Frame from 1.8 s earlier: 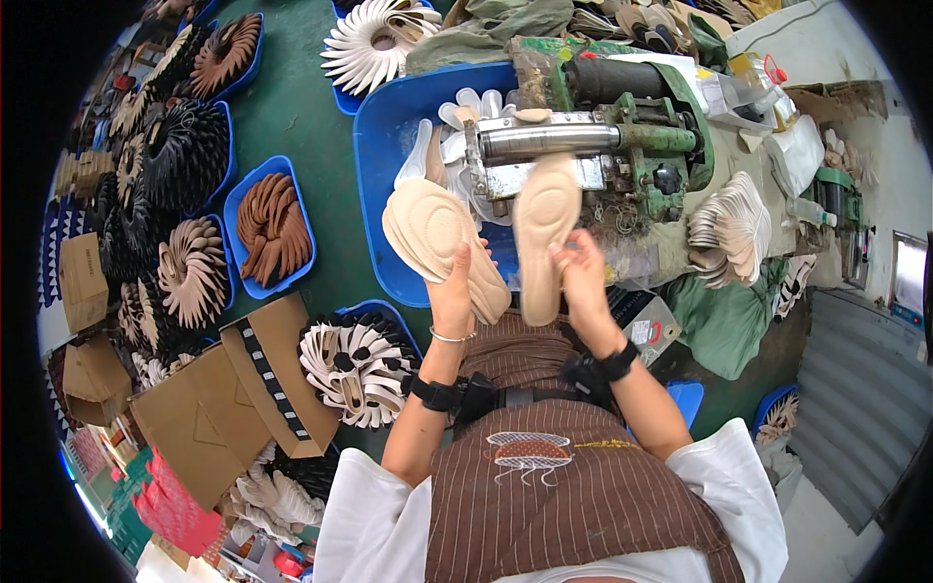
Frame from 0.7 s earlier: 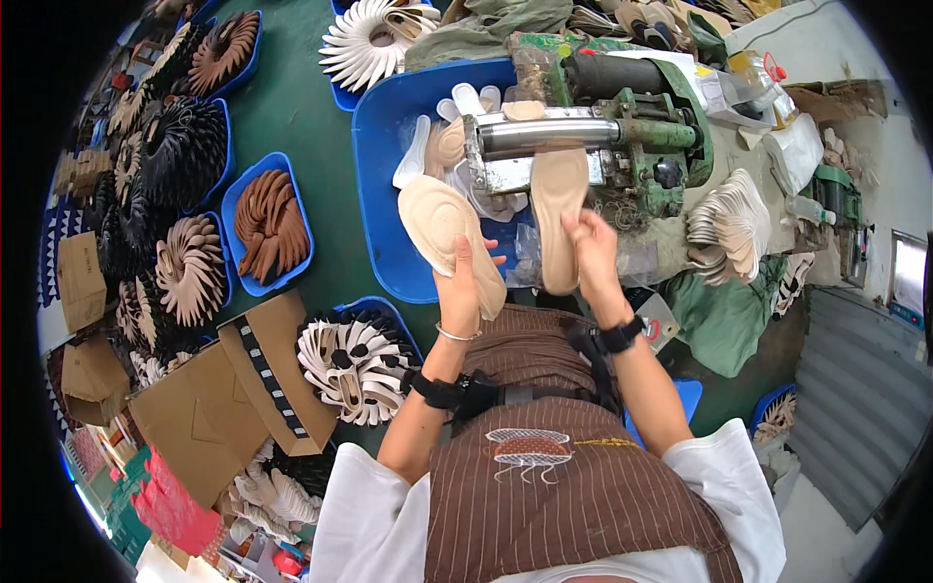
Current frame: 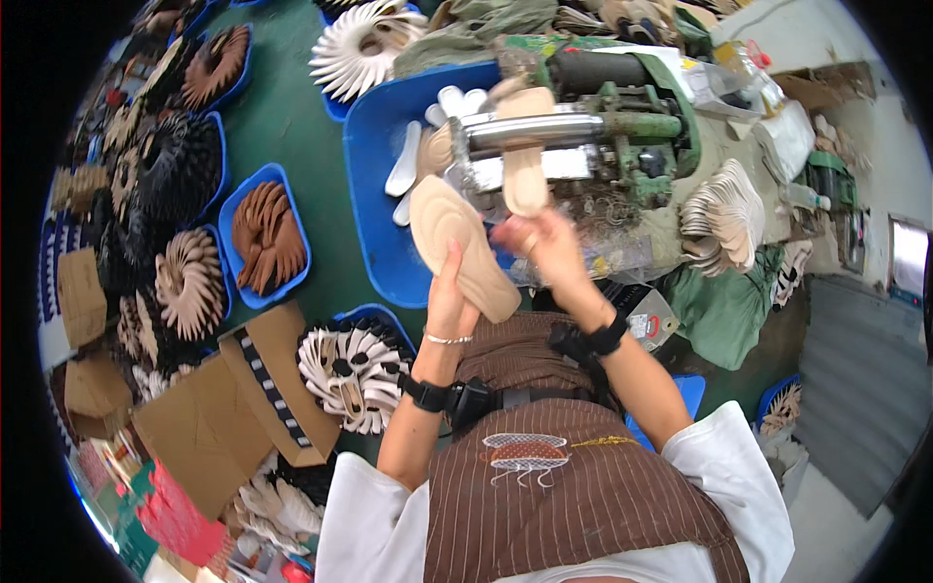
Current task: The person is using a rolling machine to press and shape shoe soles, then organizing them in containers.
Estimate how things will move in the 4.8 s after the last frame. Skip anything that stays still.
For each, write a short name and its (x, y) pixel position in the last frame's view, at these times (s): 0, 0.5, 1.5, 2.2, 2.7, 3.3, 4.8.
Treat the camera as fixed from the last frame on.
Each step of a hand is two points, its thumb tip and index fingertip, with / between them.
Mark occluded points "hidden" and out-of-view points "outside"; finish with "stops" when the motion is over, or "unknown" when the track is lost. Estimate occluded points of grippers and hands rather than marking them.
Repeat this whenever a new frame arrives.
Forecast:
thick stack of beige insoles: (735, 216) (735, 216) (729, 220) (741, 235) (741, 182) (807, 161) (461, 258)
left hand: (450, 241)/(468, 225) (472, 268)/(454, 241) (689, 235)/(696, 199) (702, 252)/(704, 227) (712, 218)/(715, 215) (706, 226)/(711, 217) (452, 280)/(457, 247)
right hand: (511, 228)/(508, 224) (536, 252)/(531, 241) (728, 242)/(718, 204) (740, 231)/(740, 210) (740, 181)/(742, 164) (807, 170)/(822, 167) (568, 258)/(594, 201)

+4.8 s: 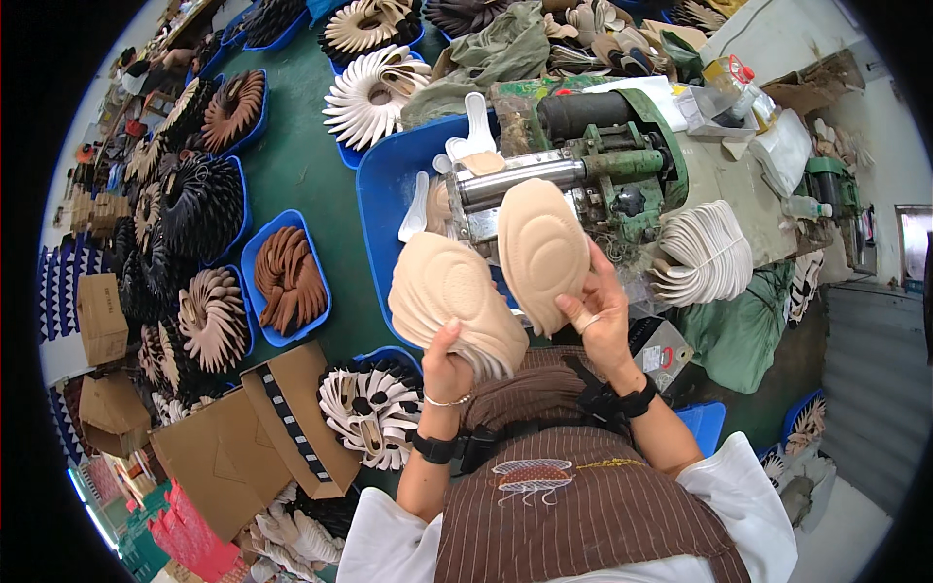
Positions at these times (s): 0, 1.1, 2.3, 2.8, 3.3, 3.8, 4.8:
left hand: (451, 322)/(458, 292) (465, 318)/(457, 288) (459, 310)/(457, 282) (459, 301)/(461, 281) (455, 287)/(469, 275) (436, 287)/(455, 264) (421, 282)/(460, 275)
right hand: (556, 299)/(578, 243) (511, 276)/(501, 272) (525, 259)/(524, 255) (520, 259)/(522, 252) (525, 256)/(526, 251) (543, 252)/(547, 241) (541, 257)/(538, 250)

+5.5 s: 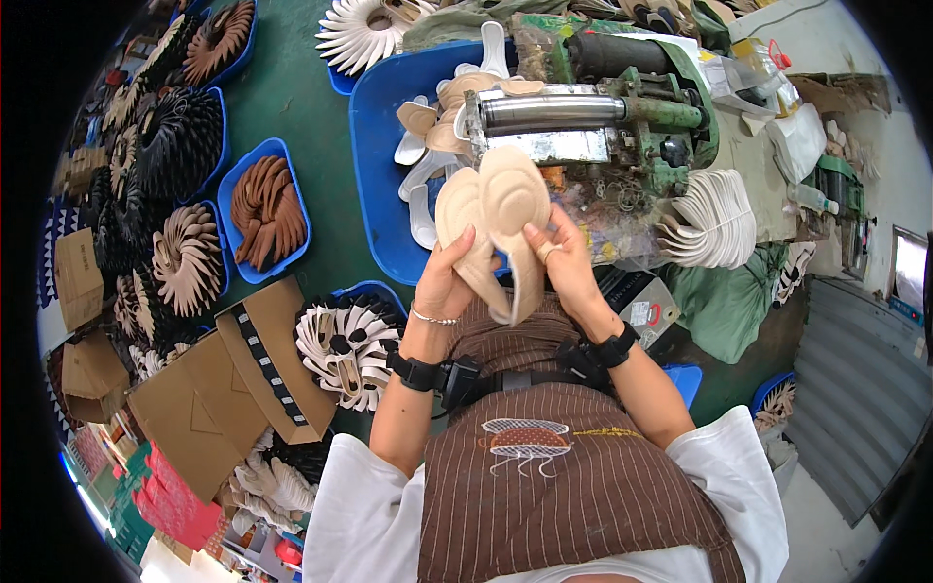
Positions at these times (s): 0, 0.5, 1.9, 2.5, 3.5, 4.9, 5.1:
tied bundle of white insoles: (709, 219) (709, 219) (709, 219) (713, 221) (727, 209) (721, 211) (717, 203)
left hand: (460, 224)/(481, 206) (457, 216)/(467, 202) (468, 211)/(464, 206) (640, 255)/(634, 241) (750, 215)/(732, 180) (745, 222)/(737, 185) (737, 215)/(733, 180)
right hand: (524, 225)/(516, 218) (497, 270)/(499, 280) (583, 244)/(579, 258) (738, 243)/(734, 240) (760, 241)/(759, 225) (789, 239)/(794, 244) (794, 250)/(799, 256)

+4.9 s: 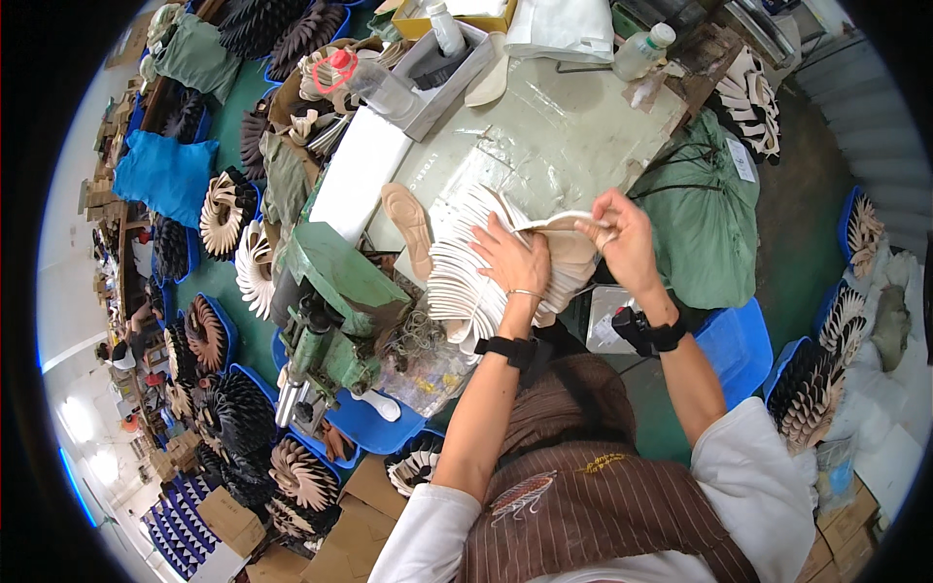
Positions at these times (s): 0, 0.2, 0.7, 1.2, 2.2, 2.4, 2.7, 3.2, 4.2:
tied bundle of white insoles: (493, 270) (492, 256) (477, 255) (477, 255) (477, 255) (477, 255) (477, 255) hidden hidden
beige insole with white backing: (563, 223) (572, 223) (603, 285) (391, 453) (312, 385) hidden hidden hidden hidden
left hand: (537, 239)/(489, 216) (535, 230)/(491, 205) (543, 314)/(547, 238) (399, 455)/(401, 440) (353, 482)/(331, 474) (357, 494)/(336, 491) (417, 520)/(404, 525) (565, 510)/(572, 512) (704, 519)/(712, 510)
right hand: (576, 225)/(593, 218) (600, 228)/(617, 224) (617, 267)/(611, 231) (367, 427)/(358, 382) (332, 401)/(335, 395) (365, 422)/(365, 419) (401, 459)/(405, 455) (477, 517)/(480, 511) outside

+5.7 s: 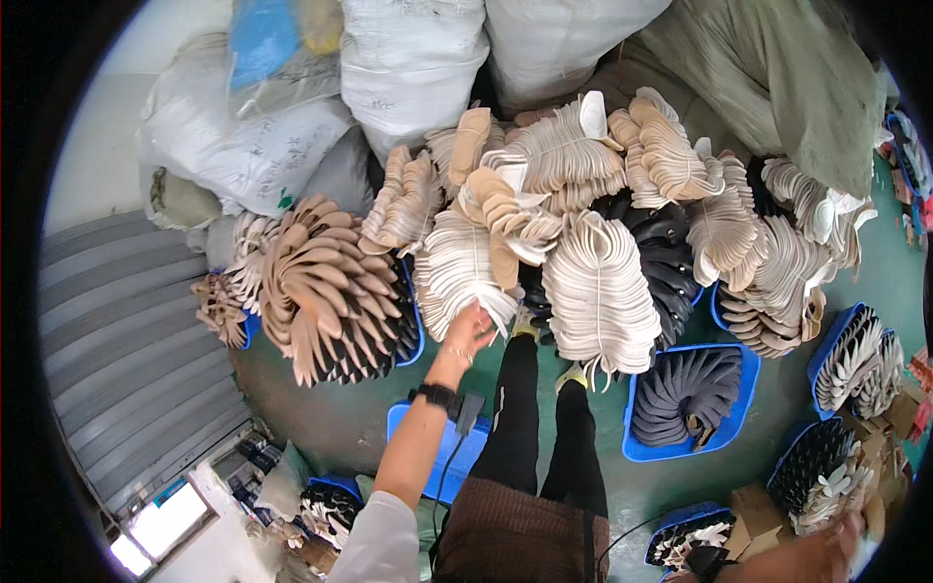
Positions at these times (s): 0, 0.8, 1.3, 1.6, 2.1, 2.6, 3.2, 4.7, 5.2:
tied bundle of beige and white insoles: (507, 216) (516, 202) (524, 228) (562, 251) outside outside outside outside outside
left hand: (484, 303)/(485, 302) (511, 204)/(531, 212) (521, 255)/(492, 230) (527, 321)/(510, 234) outside outside outside outside outside

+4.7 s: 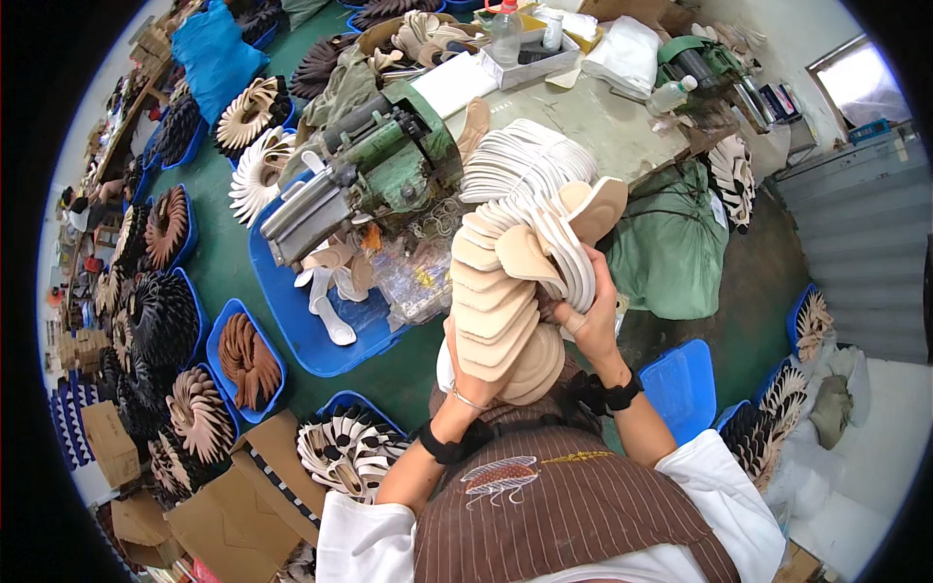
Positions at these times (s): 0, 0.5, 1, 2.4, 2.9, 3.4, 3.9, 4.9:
tied bundle of beige and white insoles: (522, 289) (546, 195) (527, 139) (527, 134) (517, 139) (527, 106) (536, 100) (515, 104)
left hand: (522, 334)/(513, 301) (551, 201)/(539, 178) (519, 149)/(509, 148) (518, 145)/(514, 143) (507, 145)/(506, 150) (486, 121)/(510, 126) (523, 140)/(554, 155) (500, 135)/(484, 128)
right hand: (557, 305)/(572, 245) (563, 192)/(572, 155) (555, 115)/(555, 104) (550, 127)/(561, 98) (540, 129)/(563, 101) (610, 104)/(584, 102) (604, 124)/(587, 62) (560, 88)/(582, 81)

